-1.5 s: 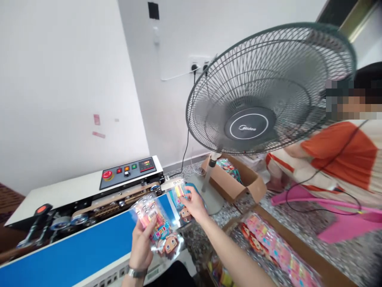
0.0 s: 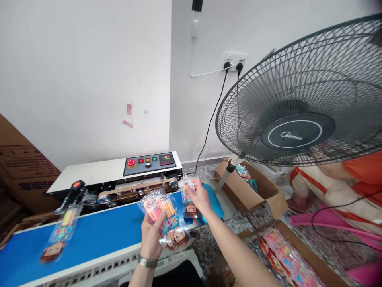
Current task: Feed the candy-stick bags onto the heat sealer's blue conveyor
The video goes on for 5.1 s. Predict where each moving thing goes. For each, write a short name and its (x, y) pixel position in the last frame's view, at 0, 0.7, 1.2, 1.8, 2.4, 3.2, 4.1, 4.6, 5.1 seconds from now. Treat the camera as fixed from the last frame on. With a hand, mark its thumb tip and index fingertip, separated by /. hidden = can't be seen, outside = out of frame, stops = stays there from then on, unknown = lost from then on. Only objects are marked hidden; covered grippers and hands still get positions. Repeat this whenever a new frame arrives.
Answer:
first bunch of candy-stick bags: (165, 219) (163, 217) (167, 220) (167, 219) (167, 221) (167, 222) (170, 224) stops
candy-stick bag with cartoon girl: (189, 199) (132, 216) (132, 216) hidden hidden hidden hidden hidden hidden
candy-stick bag with cartoon girl: hidden (190, 201) (156, 206) (104, 215) (104, 215) hidden hidden hidden hidden
candy-stick bag with cartoon girl: hidden hidden hidden (191, 200) (144, 210) (144, 210) hidden hidden hidden
candy-stick bag with cartoon girl: hidden hidden hidden hidden (184, 207) (144, 209) (144, 209) hidden hidden
candy-stick bag with cartoon girl: hidden hidden hidden hidden hidden (180, 207) (137, 212) stops
candy-stick bag with cartoon girl: hidden hidden hidden hidden hidden hidden (180, 206) (171, 200) (126, 216)
left hand: (164, 211)/(160, 205) (165, 211)/(160, 204) (170, 213)/(164, 204) (166, 211)/(162, 206) (169, 212)/(165, 205) (169, 213)/(166, 205) (168, 213)/(167, 207) (170, 213)/(164, 207) (171, 214)/(170, 208)
right hand: (186, 188)/(189, 182) (187, 191)/(188, 189) (174, 204)/(174, 201) (192, 187)/(190, 188) (187, 192)/(185, 194) (184, 193)/(182, 196) (184, 193)/(182, 197) (179, 190)/(179, 186) (174, 204)/(171, 193)

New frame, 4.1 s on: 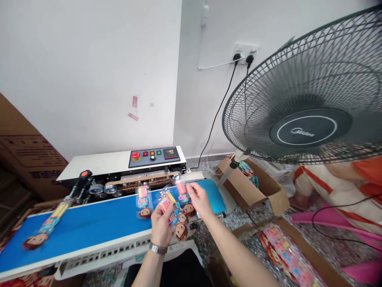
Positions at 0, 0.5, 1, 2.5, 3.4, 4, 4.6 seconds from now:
first bunch of candy-stick bags: (174, 214) (175, 216) (174, 216) (172, 213) (185, 203) (170, 195) hidden
candy-stick bag with cartoon girl: (184, 198) (175, 192) (133, 205) hidden hidden hidden hidden
candy-stick bag with cartoon girl: hidden hidden (181, 203) (178, 194) (91, 214) hidden hidden
left hand: (173, 204)/(171, 199) (174, 204)/(169, 198) (176, 205)/(175, 200) (167, 200)/(167, 199) (164, 200)/(165, 195) (168, 205)/(168, 200) (172, 236)/(168, 228)
right hand: (189, 185)/(186, 189) (183, 183)/(183, 179) (179, 196)/(176, 186) (180, 186)/(181, 177) (184, 198)/(184, 190) (178, 192)/(180, 181) outside

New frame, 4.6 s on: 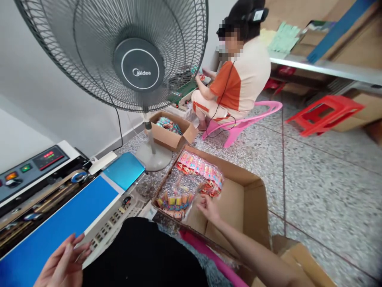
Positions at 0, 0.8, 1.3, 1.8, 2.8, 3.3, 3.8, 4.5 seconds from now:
second bunch of candy-stick bags: (178, 195) (178, 195) (178, 195) (172, 196) (150, 227) (69, 220) outside outside
left hand: (76, 243)/(74, 238) (85, 243)/(82, 236) (108, 257)/(117, 251) outside (160, 208)/(158, 195) (111, 201)/(112, 191) (60, 219)/(58, 212) (53, 228)/(51, 220)
right hand: (199, 204)/(200, 197) (175, 200)/(175, 191) (169, 207)/(166, 195) (169, 206)/(168, 195) (149, 199)/(142, 180) (123, 189)/(123, 177) (105, 171)/(107, 163) (66, 197)/(71, 197)

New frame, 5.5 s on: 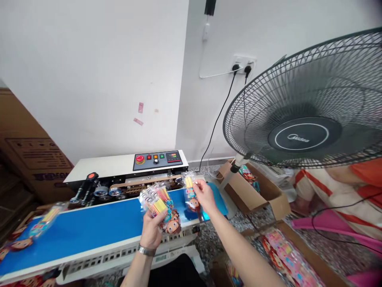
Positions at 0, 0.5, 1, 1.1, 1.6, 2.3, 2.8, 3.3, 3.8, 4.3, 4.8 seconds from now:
second bunch of candy-stick bags: (161, 209) (162, 209) (163, 208) (164, 209) (164, 210) (171, 215) (169, 214) (165, 210) (169, 211) (167, 210) (164, 210)
candy-stick bag with cartoon girl: (191, 194) (98, 217) (98, 217) hidden hidden hidden hidden hidden hidden hidden hidden
candy-stick bag with cartoon girl: hidden hidden (191, 194) (189, 195) (147, 206) (147, 206) hidden hidden hidden hidden hidden
candy-stick bag with cartoon girl: hidden hidden hidden hidden hidden hidden (180, 204) (192, 195) (154, 198) stops
candy-stick bag with cartoon girl: hidden hidden hidden hidden hidden hidden hidden hidden hidden (191, 195) (151, 201)
left hand: (167, 210)/(163, 202) (168, 209)/(164, 200) (168, 209)/(165, 202) (169, 209)/(165, 201) (169, 210)/(166, 200) (176, 218)/(174, 208) (174, 214)/(172, 206) (170, 210)/(168, 201) (167, 205)/(168, 200) stops
right hand: (193, 185)/(192, 186) (180, 191)/(179, 189) (195, 186)/(194, 188) (191, 187)/(190, 187) (188, 188)/(189, 188) (180, 200)/(177, 198) (181, 201)/(180, 193) (193, 188)/(194, 185) (171, 215)/(171, 195) (189, 195)/(192, 186) (181, 202)/(181, 195)

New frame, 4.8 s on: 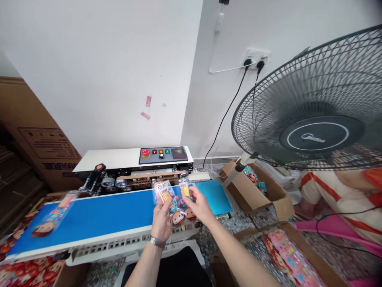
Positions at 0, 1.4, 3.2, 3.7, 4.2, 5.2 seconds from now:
second bunch of candy-stick bags: (169, 203) (174, 202) (149, 198) hidden hidden hidden
candy-stick bag with cartoon girl: (187, 199) (101, 206) hidden hidden hidden hidden
right hand: (186, 196)/(186, 189) (181, 197)/(181, 188) outside outside outside unknown

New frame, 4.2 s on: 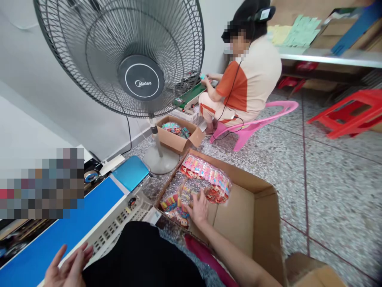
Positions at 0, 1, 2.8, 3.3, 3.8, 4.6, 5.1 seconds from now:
third bunch of candy-stick bags: (178, 205) hidden hidden hidden (125, 205) (102, 207) (75, 222)

